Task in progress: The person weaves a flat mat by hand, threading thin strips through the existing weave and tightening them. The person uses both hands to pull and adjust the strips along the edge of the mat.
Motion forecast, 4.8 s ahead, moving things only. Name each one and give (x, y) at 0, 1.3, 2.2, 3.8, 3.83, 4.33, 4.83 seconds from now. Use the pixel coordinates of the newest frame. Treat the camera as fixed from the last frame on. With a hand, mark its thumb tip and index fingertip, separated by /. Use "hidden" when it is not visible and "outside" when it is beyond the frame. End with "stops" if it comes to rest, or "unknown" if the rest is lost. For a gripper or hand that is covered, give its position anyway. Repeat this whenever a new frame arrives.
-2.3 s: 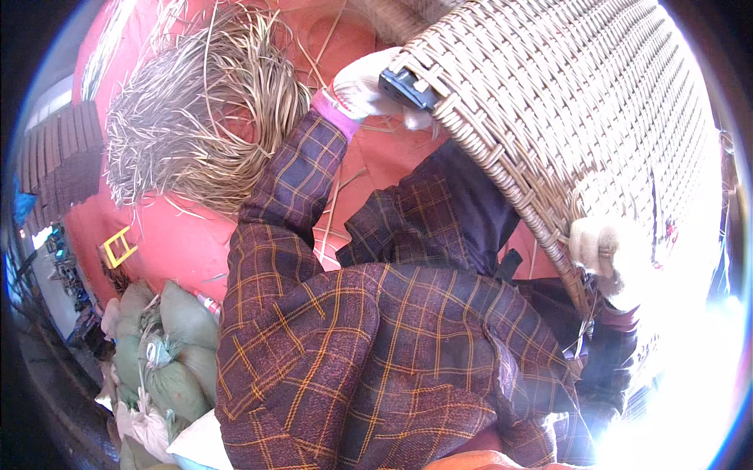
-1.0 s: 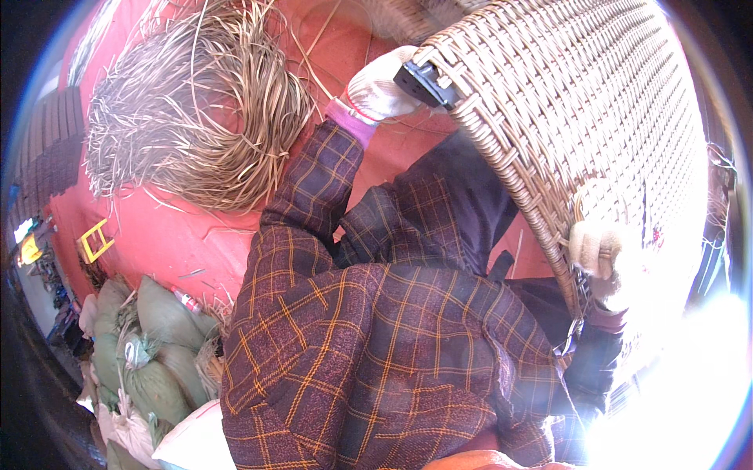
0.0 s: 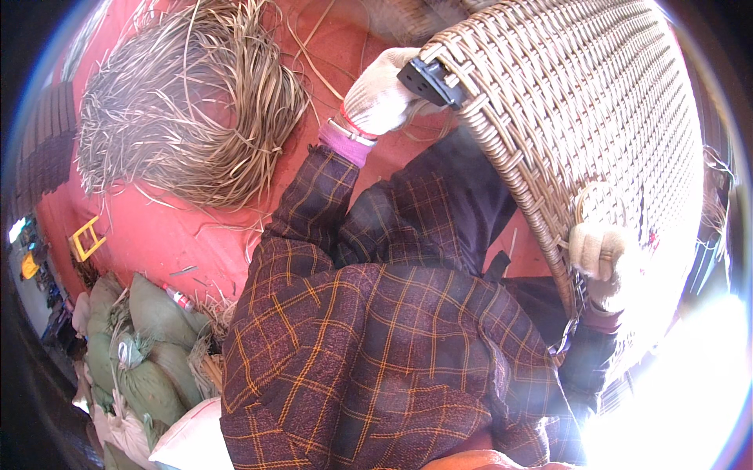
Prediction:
woven rattan mat panel: (582, 123) (579, 127) (588, 134) (596, 134) (596, 133) (614, 128) (649, 132)
thin tan weaving strips: hidden hidden hidden (449, 54) (448, 53) (418, 15) (446, 33)
left hand: (443, 108)/(454, 82) (455, 63)/(473, 56) (452, 74)/(458, 52) (434, 58)/(449, 46) (430, 53)/(440, 41) outside (540, 71)/(563, 64)
right hand: (634, 269)/(611, 280) (639, 265)/(615, 276) (646, 256)/(616, 276) (633, 201)/(627, 200) (633, 196)/(630, 193) (578, 114)/(583, 113) (514, 55)/(488, 74)

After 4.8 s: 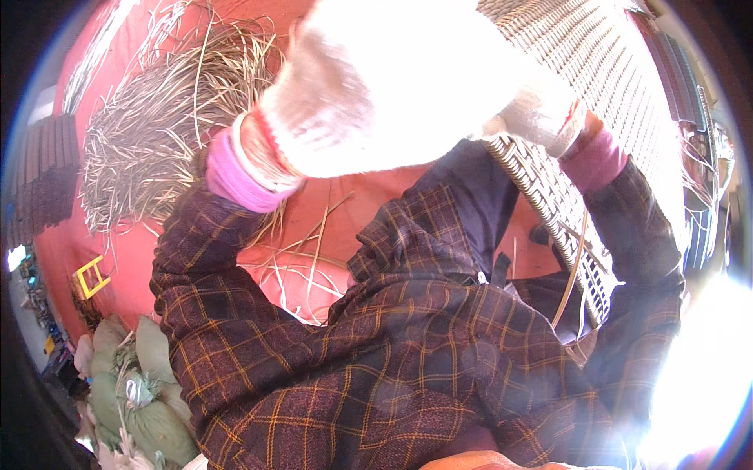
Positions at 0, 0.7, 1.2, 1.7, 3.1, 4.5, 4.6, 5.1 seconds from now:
woven rattan mat panel: (588, 106) (575, 133) (568, 124) (572, 121) (577, 165) stops
thin tan weaving strips: (407, 66) (439, 84) (405, 111) (438, 102) (464, 20) (500, 37) (498, 34) (517, 73)
left hand: (474, 79)/(489, 68) (399, 84)/(409, 72) (397, 92)/(413, 83) (402, 90)/(409, 70) (409, 19)/(423, 27) (394, 6)/(400, 12) (383, 1)/(393, 7) (501, 19)/(519, 4)
right hand: (460, 73)/(445, 94) (479, 102)/(467, 124) (443, 149)/(443, 140) (477, 128)/(465, 140) (668, 221)/(662, 216) (653, 186)/(653, 172) (666, 214)/(667, 203) (549, 115)/(544, 87)

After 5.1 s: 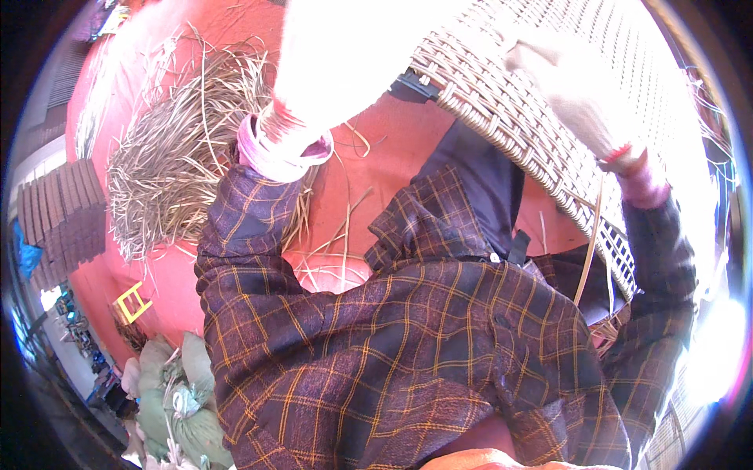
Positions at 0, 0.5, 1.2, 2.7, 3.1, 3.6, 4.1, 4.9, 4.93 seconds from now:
woven rattan mat panel: (576, 123) (576, 123) (579, 102) (552, 109) stops
thin tan weaving strips: (476, 41) (460, 36) (423, 29) (402, 51) (392, 74) (387, 35) (388, 59) (394, 70) (394, 70)
metal weaving tool with red loop: hidden hidden hidden (661, 186) (515, 167) (587, 191) (492, 148) (479, 118) (479, 118)
left hand: outside (389, 33)/(398, 26) (402, 23)/(412, 14) (368, 56)/(381, 46) (367, 64)/(378, 48) (347, 37)/(354, 42) (355, 63)/(372, 54) (359, 75)/(379, 61) (360, 76)/(381, 62)
right hand: (528, 75)/(516, 49) (519, 63)/(518, 71) (422, 40)/(417, 48) (668, 165)/(666, 154) (530, 169)/(509, 169) (618, 158)/(601, 145) (513, 162)/(497, 156) (484, 130)/(495, 133) (484, 128)/(497, 133)

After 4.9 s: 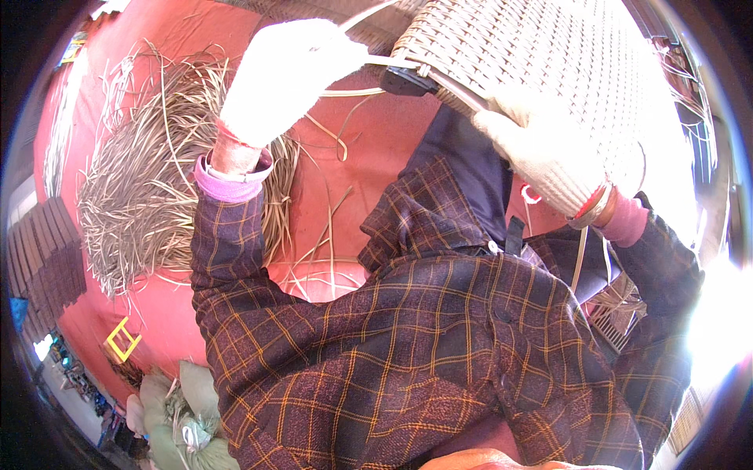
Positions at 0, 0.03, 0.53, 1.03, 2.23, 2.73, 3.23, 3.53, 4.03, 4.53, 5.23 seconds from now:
woven rattan mat panel: (553, 88) (553, 88) (556, 86) (567, 91) (573, 113) (565, 101) (569, 106) (572, 110) (572, 104) (583, 124) (574, 134)
thin tan weaving strips: (379, 60) (379, 60) (412, 64) (411, 52) (283, 20) (292, 14) (300, 10) (306, 7) (470, 80) (519, 120) (521, 111)
metal weaving tool with red loop: (476, 106) (477, 106) (482, 108) (505, 121) (528, 149) (503, 123) (501, 118) (503, 117) (511, 124) (579, 180) (555, 176)
left hand: (339, 68)/(362, 51) (341, 69)/(363, 52) (395, 68)/(383, 63) (382, 55)/(406, 39) (430, 65)/(430, 60) (423, 64)/(411, 63) (392, 73)/(429, 55) (414, 77)/(460, 65) (450, 79)/(439, 80) (468, 69)/(474, 57) (473, 97)/(499, 91)
right hand: (483, 118)/(491, 120) (482, 116)/(493, 120) (482, 112)/(485, 93) (458, 90)/(464, 84) (525, 143)/(521, 166) (504, 121)/(486, 93) (509, 122)/(493, 92) (510, 115)/(488, 88) (502, 110)/(489, 83) (557, 138)/(556, 147) (555, 172)/(551, 196)

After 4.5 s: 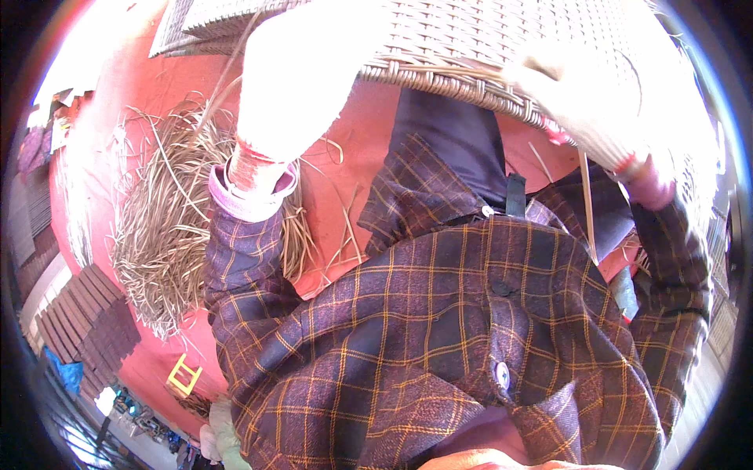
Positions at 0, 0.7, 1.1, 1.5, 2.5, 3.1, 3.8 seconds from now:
woven rattan mat panel: (518, 47) (519, 63) (516, 58) (514, 60) (521, 52) (509, 63) (513, 55)
thin tan weaving strips: (453, 70) (453, 61) (452, 65) (443, 69) (260, 69) (242, 55) (260, 62)
metal weaving tool with red loop: (541, 112) (510, 119) (496, 104) (492, 94) (511, 107) (532, 67) (550, 30)
left hand: (371, 44)/(374, 30) (396, 68)/(420, 50) (388, 66)/(403, 51) (380, 82)/(401, 69) (417, 77)/(430, 39) (191, 77)/(189, 62) (171, 59)/(171, 57)
right hand: (508, 75)/(517, 85) (522, 113)/(527, 141) (494, 71)/(484, 99) (497, 103)/(489, 94) (465, 81)/(453, 64) (672, 152)/(675, 149) (538, 112)/(528, 89)

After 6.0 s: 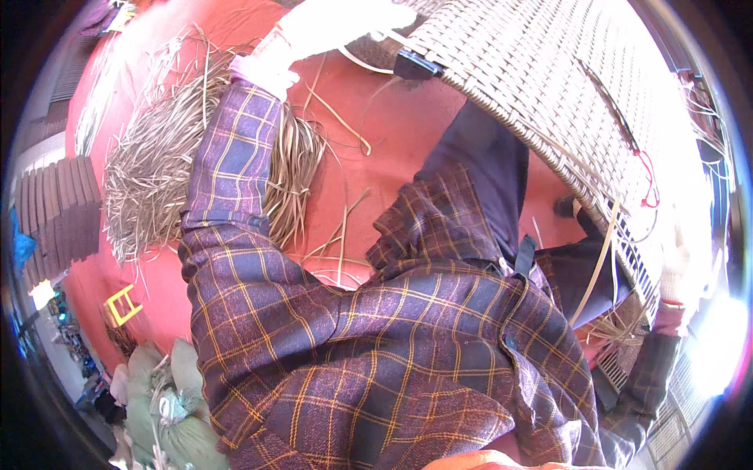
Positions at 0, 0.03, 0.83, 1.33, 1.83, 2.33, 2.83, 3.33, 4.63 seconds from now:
woven rattan mat panel: (559, 94) (558, 92) (562, 89) (568, 94) (571, 95) (554, 100) (560, 89) (561, 102) (552, 118)
thin tan weaving strips: (367, 63) (365, 63) (363, 23) (365, 12) outside (564, 168) (541, 129) (543, 136) hidden
left hand: (402, 20)/(405, 24) (401, 19)/(403, 22) (375, 48)/(395, 46) (369, 29)/(380, 26) (416, 48)/(415, 32) (412, 57)/(386, 35) (405, 69)/(397, 50) (401, 54)/(418, 42) (422, 87)/(440, 67)
right hand: (656, 228)/(659, 214) (650, 217)/(652, 201) (569, 157)/(574, 153) (567, 154)/(570, 155) (550, 137)/(535, 143) (662, 209)/(650, 219) (576, 175)/(577, 152) (562, 177)/(568, 164) (563, 137)/(554, 145)

